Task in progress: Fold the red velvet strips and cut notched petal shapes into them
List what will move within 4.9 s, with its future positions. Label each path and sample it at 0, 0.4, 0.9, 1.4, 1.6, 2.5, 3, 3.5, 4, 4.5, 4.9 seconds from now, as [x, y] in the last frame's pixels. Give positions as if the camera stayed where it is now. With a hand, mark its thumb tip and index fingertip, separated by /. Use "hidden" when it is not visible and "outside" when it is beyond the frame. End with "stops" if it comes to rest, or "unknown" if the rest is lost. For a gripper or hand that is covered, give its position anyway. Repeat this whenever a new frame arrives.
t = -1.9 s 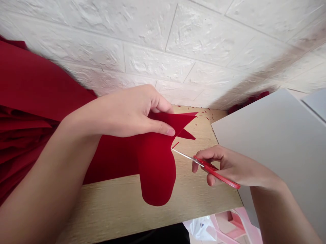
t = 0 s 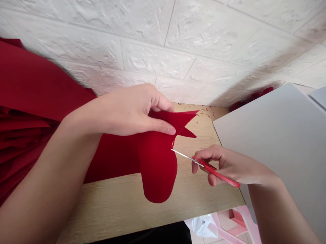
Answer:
red-handled scissors: [205, 165] [205, 165] [204, 165] [203, 162] [202, 163] [199, 161] [198, 158] [194, 160] stops
left hand: [174, 131]/[180, 128] [175, 133]/[179, 133] [173, 132]/[179, 132] [176, 133]/[178, 132] [177, 132]/[179, 131] [177, 130]/[176, 129] [176, 131]/[169, 132] [175, 130]/[173, 129] [176, 130]/[173, 131] [175, 130]/[176, 128] [175, 130]/[170, 133]
right hand: [202, 181]/[196, 176] [202, 182]/[197, 175] [201, 176]/[196, 174] [199, 174]/[196, 173] [198, 175]/[197, 173] [199, 170]/[190, 168] [192, 176]/[188, 165] [186, 175]/[187, 167] [188, 170]/[184, 167] stops

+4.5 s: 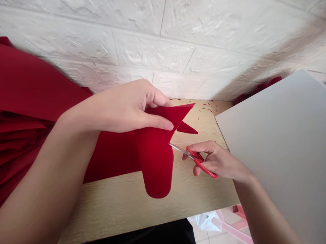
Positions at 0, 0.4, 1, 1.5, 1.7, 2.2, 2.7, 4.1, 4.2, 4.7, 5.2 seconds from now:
red-handled scissors: [194, 157] [193, 157] [196, 154] [204, 134] [198, 133] [201, 124] [203, 123] [187, 128] [186, 127] stops
left hand: [172, 126]/[175, 125] [173, 127]/[168, 130] [174, 127]/[166, 130] [176, 128]/[171, 130] [175, 128]/[165, 132] [173, 123]/[168, 128] [180, 122]/[173, 127] [189, 95]/[179, 105] [189, 95]/[178, 106] [190, 96]/[183, 104] [187, 96]/[172, 108]
right hand: [192, 167]/[186, 165] [191, 166]/[187, 165] [188, 163]/[187, 159] [175, 145]/[188, 148] [169, 145]/[185, 145] [178, 129]/[188, 130] [180, 128]/[190, 131] [180, 127]/[181, 136] [178, 128]/[182, 136] [175, 131]/[185, 136] [175, 131]/[183, 137]

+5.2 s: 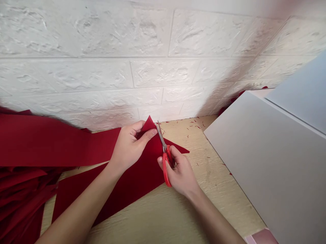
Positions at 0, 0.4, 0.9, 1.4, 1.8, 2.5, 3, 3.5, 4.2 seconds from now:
red-handled scissors: [166, 151] [167, 150] [166, 151] [164, 152] [165, 153] [163, 152] [166, 151] [180, 143] [191, 146]
left hand: [157, 129]/[148, 140] [156, 129]/[150, 138] [153, 125]/[148, 133] [152, 125]/[147, 132] [154, 126]/[151, 130] [153, 125]/[151, 128] [149, 122]/[146, 125] [155, 126]/[152, 131] [161, 135]/[157, 141]
right hand: [158, 157]/[167, 162] [158, 155]/[167, 162] [157, 160]/[165, 161] [156, 161]/[166, 163] [157, 160]/[166, 163] [156, 160]/[166, 165] [157, 155]/[166, 163] [171, 145]/[174, 152] [171, 153]/[180, 152]

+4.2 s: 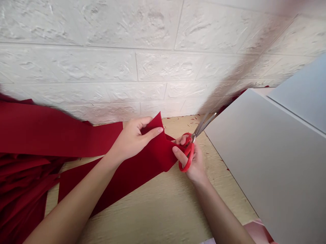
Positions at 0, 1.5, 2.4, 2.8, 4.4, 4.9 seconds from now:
red-handled scissors: [193, 140] [207, 134] [200, 137] [203, 135] [201, 120] [194, 121]
left hand: [164, 128]/[160, 134] [163, 129]/[165, 128] [157, 123]/[156, 119] [159, 124]/[158, 128] unknown
right hand: [173, 146]/[182, 146] [198, 133]/[195, 140] [179, 138]/[188, 139] [182, 136]/[190, 138] [188, 121]/[195, 123] [188, 125]/[191, 127]

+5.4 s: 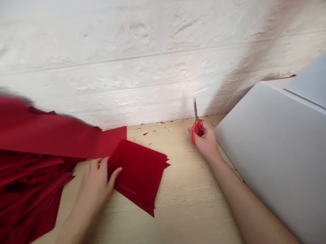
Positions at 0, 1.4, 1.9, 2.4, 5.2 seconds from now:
red-handled scissors: [197, 123] [184, 128] [184, 127] [186, 126] [191, 125]
right hand: [188, 128]/[194, 129] [182, 133]/[184, 133] [182, 133]/[184, 133] [183, 132]/[185, 132] [187, 130]/[188, 130]

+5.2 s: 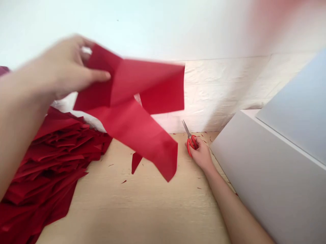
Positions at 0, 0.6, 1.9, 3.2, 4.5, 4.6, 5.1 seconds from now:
red-handled scissors: [190, 138] [188, 138] [189, 146] stops
uncut red velvet strip: hidden [151, 160] [151, 163] [117, 154] [138, 165] [139, 165] [140, 167]
right hand: [186, 142]/[187, 142] [185, 142]/[187, 142] [160, 165]/[154, 150] [165, 170]/[161, 152] [174, 153]/[179, 154] [173, 153]/[176, 153] [175, 150]/[177, 156]

